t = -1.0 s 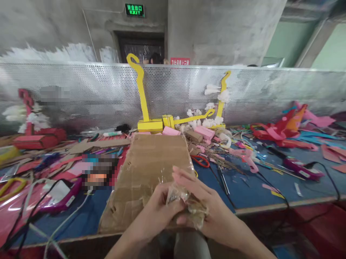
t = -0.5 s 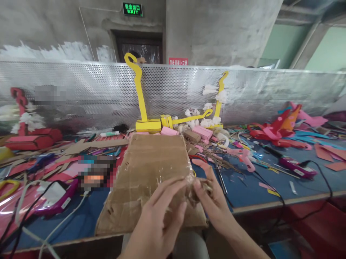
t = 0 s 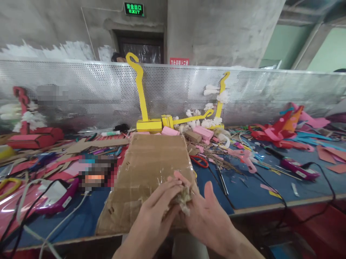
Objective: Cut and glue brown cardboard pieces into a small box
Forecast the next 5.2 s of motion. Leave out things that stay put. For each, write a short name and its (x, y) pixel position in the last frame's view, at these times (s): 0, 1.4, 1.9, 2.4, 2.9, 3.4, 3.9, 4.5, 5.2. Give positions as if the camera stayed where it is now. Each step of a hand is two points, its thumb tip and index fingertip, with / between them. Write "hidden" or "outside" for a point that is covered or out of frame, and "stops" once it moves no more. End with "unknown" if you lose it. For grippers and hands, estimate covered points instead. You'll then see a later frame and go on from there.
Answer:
crumpled wad of clear packing tape: (183, 196) (204, 159) hidden hidden hidden hidden hidden hidden hidden
right hand: (203, 186)/(176, 174) (205, 155)/(202, 160) (206, 118)/(199, 125) (188, 188)/(187, 188) (145, 218)/(153, 203) (150, 189)/(162, 194) (148, 183)/(162, 186) (151, 171)/(154, 179) (182, 240)/(171, 220)

